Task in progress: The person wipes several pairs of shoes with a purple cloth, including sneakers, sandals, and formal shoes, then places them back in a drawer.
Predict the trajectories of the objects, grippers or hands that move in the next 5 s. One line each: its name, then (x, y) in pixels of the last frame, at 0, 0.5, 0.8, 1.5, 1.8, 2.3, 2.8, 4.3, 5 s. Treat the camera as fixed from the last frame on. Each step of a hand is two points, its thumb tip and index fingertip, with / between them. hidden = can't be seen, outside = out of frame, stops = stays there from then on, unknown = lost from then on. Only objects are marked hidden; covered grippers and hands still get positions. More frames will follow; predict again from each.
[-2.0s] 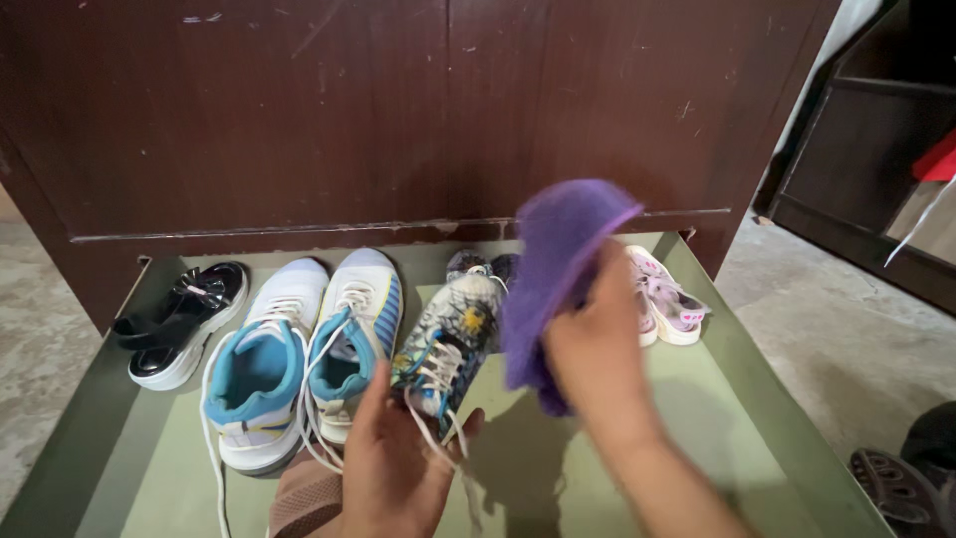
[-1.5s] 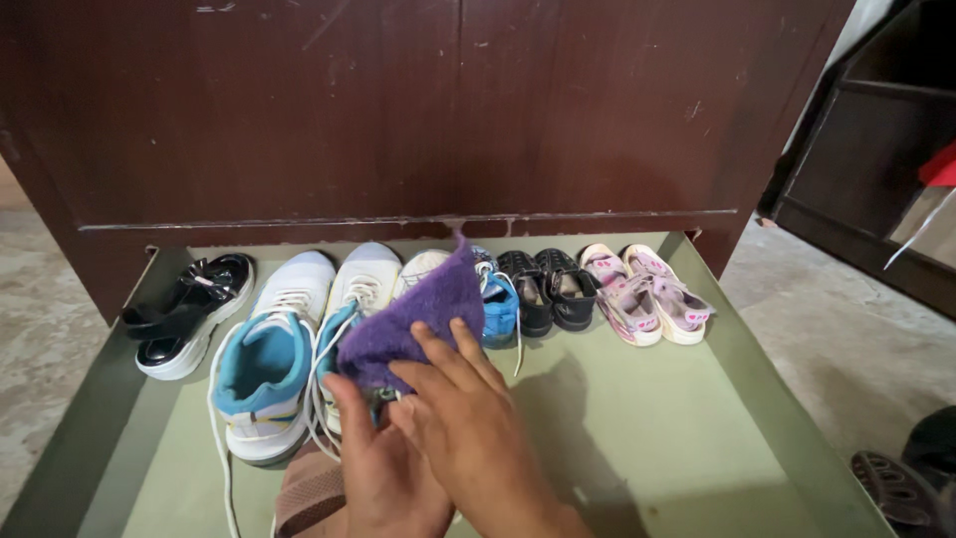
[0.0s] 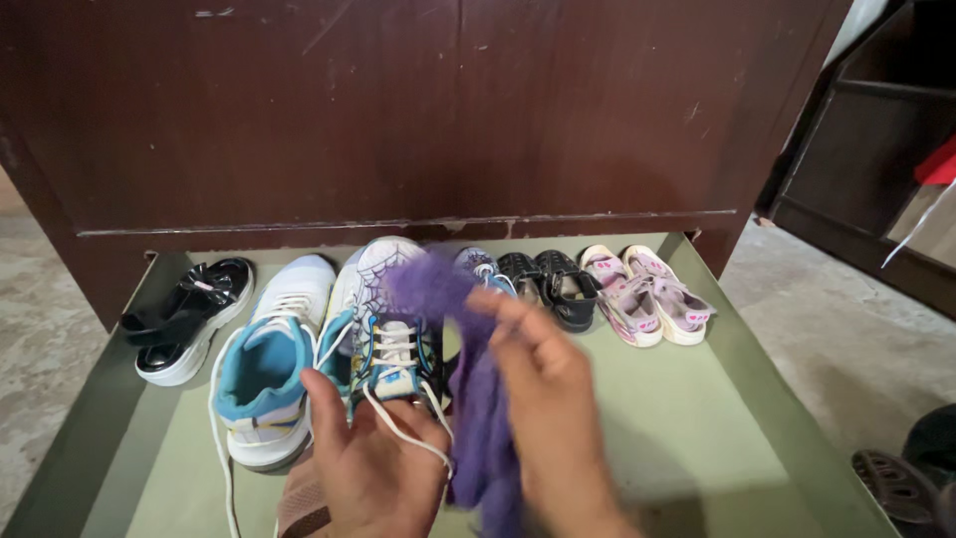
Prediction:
purple cloth: (471, 374) (437, 240) (444, 287) (439, 228) (413, 336) (484, 223) (476, 369) (425, 347) (425, 227)
small blue spiderweb sneaker: (388, 326) (409, 324) (381, 323) (384, 325) (419, 282) (383, 374) (347, 414) (421, 296) (394, 328)
left hand: (296, 364)/(377, 327) (386, 376)/(425, 345) (366, 384)/(409, 358) (307, 377)/(407, 328) (321, 393)/(439, 362) (440, 389)/(452, 385) (455, 407)/(459, 396) (327, 385)/(417, 349) (351, 362)/(379, 331)
right hand: (496, 343)/(475, 311) (441, 316)/(437, 267) (456, 362)/(429, 321) (451, 327)/(456, 234) (411, 409)/(383, 370) (534, 290)/(537, 236) (401, 424)/(364, 398) (408, 409)/(399, 359) (458, 285)/(445, 225)

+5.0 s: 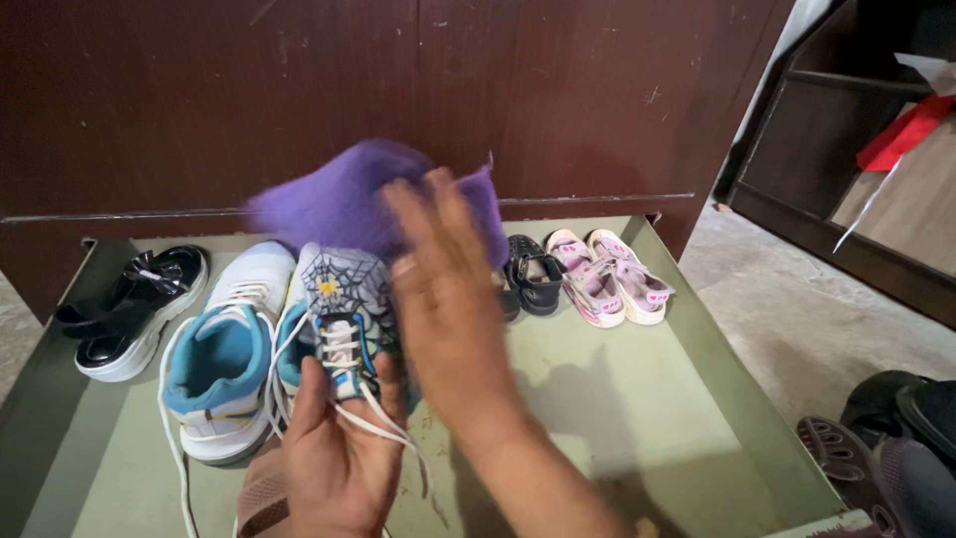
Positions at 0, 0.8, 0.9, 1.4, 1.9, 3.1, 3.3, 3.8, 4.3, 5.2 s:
purple cloth: (366, 206) (372, 326) (414, 315) (467, 303) (359, 445) (253, 429) (235, 441) (233, 477) (243, 384) (309, 506)
small blue spiderweb sneaker: (344, 314) (319, 290) (323, 316) (357, 441) (289, 505) outside (269, 316) (292, 317) outside (278, 406)
left hand: (298, 350)/(328, 317) (298, 361)/(329, 335) (306, 365)/(344, 342) (320, 355)/(362, 339) (281, 358)/(322, 342) (246, 366)/(289, 351) (246, 379)/(287, 366) (250, 357)/(291, 345) (238, 369)/(280, 356) (215, 376)/(257, 366)
right hand: (403, 266)/(388, 204) (425, 357)/(419, 316) (437, 353)/(422, 322) (475, 302)/(447, 302) (379, 406)/(371, 384) (296, 393)/(273, 335) (276, 471)/(236, 438) (312, 511)/(255, 476) (255, 399)/(255, 312) outside

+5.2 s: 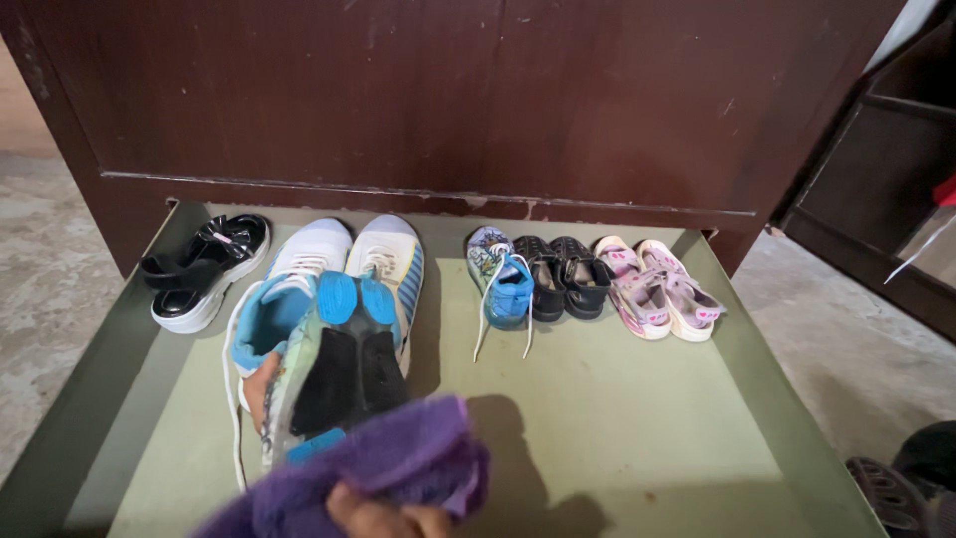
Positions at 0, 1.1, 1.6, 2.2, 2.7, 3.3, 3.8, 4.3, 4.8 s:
purple cloth: (373, 471) (332, 365) (311, 464) (300, 296) (365, 232) (415, 331) (273, 278) (397, 354) (247, 270)
small blue spiderweb sneaker: (336, 374) (303, 469) (327, 347) (333, 363) (351, 317) (265, 277) (251, 232) (252, 270) (246, 360)
left hand: (283, 338)/(320, 333) (302, 340)/(337, 340) (257, 329)/(293, 324) (275, 336)/(308, 310) (303, 297)/(362, 262) (217, 352)/(254, 301) (226, 347)/(272, 296) (214, 347)/(257, 294) (167, 375)/(313, 304)
right hand: (325, 517)/(294, 499) (377, 450)/(358, 365) (331, 494)/(321, 486) (385, 364)/(358, 285) (401, 281)/(440, 208) (442, 313)/(450, 270) (336, 298)/(317, 250) (422, 351)/(425, 323) (278, 345)/(236, 293)

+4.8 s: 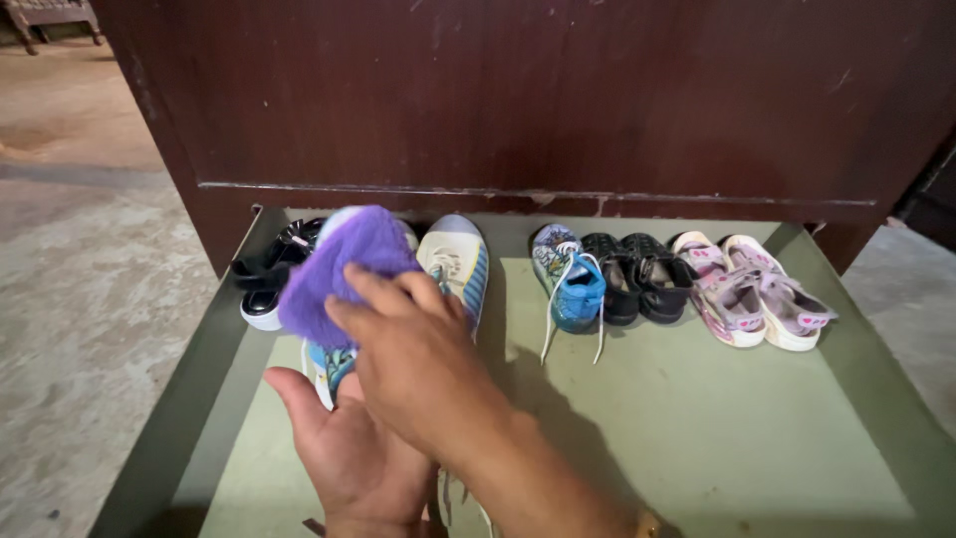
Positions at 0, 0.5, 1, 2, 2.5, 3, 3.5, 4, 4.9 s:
purple cloth: (341, 276) (433, 372) (542, 455) (595, 441) (609, 422) (625, 402) (656, 418) (677, 449) (566, 330)
small blue spiderweb sneaker: (338, 363) (392, 280) (474, 275) (597, 292) (596, 306) (594, 291) (614, 307) (611, 349) (526, 252)
small blue spiderweb sneaker: (569, 279) (569, 279) (569, 279) (569, 279) (569, 279) (569, 279) (517, 256) (491, 258) (448, 250)
left hand: (269, 375)/(398, 310) (299, 349)/(396, 299) (415, 323)/(462, 286) (556, 337)/(572, 349) (552, 321)/(544, 326) (505, 318)/(509, 260) (558, 335)/(557, 279) (518, 302)/(517, 287) (496, 291)/(501, 265)
right hand: (368, 350)/(330, 298) (464, 352)/(473, 339) (522, 400)/(521, 324) (593, 371)/(581, 342) (611, 349)/(600, 341) (639, 336)/(636, 340) (670, 355)/(664, 361) (665, 379)/(652, 381) (565, 263)/(567, 275)

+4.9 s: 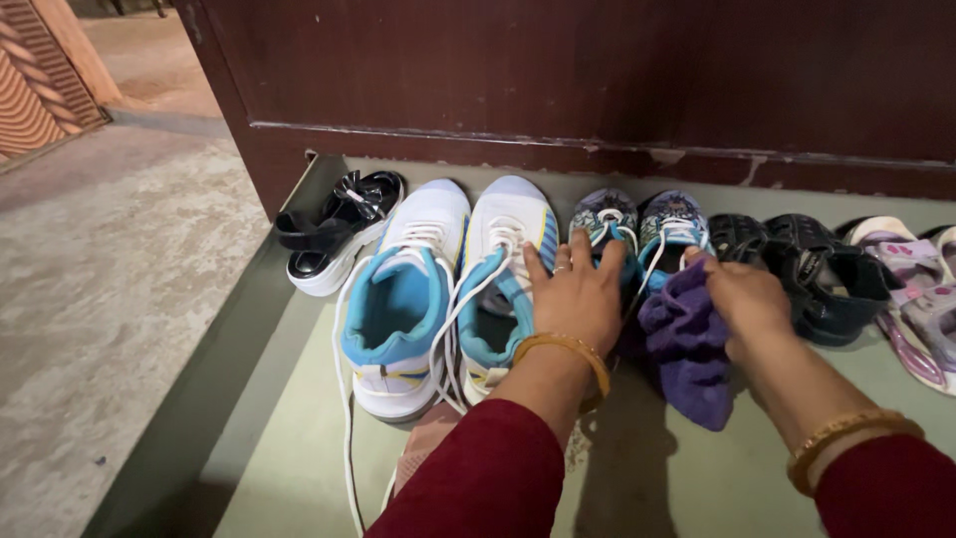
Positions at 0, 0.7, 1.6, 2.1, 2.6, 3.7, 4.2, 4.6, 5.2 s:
purple cloth: (687, 344) (666, 369) (739, 389) (736, 371) (760, 389) (852, 530) outside outside outside
small blue spiderweb sneaker: (672, 239) (667, 252) (689, 272) stops
small blue spiderweb sneaker: (603, 232) (597, 233) (567, 323) stops
small black shoe: (738, 242) (738, 242) (750, 273) (767, 258) hidden hidden hidden hidden hidden
small black shoe: (825, 276) (825, 276) (826, 274) (842, 261) hidden hidden hidden hidden hidden
left hand: (602, 285)/(612, 252) (602, 289)/(615, 247) (647, 314)/(664, 271) (648, 323)/(663, 266) (684, 371)/(702, 313) (658, 452)/(673, 356) outside/(722, 513) outside outside/(554, 428)
right hand: (699, 255)/(695, 270) (655, 306)/(683, 259) (728, 321)/(777, 309) (725, 298)/(761, 279) (777, 334)/(872, 309) (846, 403)/(859, 433) outside outside (757, 511)/(782, 450)

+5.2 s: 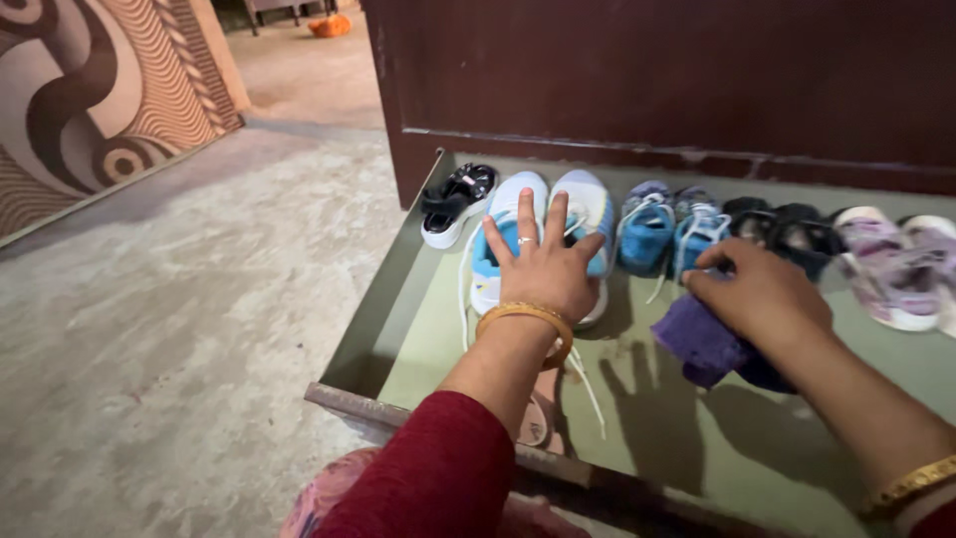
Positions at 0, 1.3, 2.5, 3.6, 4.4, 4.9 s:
purple cloth: (705, 344) (571, 302) (505, 356) (446, 356) (489, 346) (469, 349)
black patent sandal with bow: (456, 203) (456, 203) (444, 203) (461, 205) (469, 218) (483, 211)
white and blue sneaker: (505, 239) (505, 239) (487, 255) (437, 196) (403, 218) (403, 218)
white and blue sneaker: (583, 232) (583, 232) (567, 251) (512, 250) (511, 263) (518, 258)
left hand: (585, 284)/(599, 242) (464, 226)/(462, 210) (423, 231)/(412, 221) (418, 218)/(406, 213) (422, 236)/(398, 233) (438, 222)/(411, 213)
right hand: (684, 280)/(703, 267) (523, 252)/(545, 215) (472, 316)/(499, 283) (440, 298)/(448, 272) (474, 302)/(496, 271) (487, 305)/(500, 276)

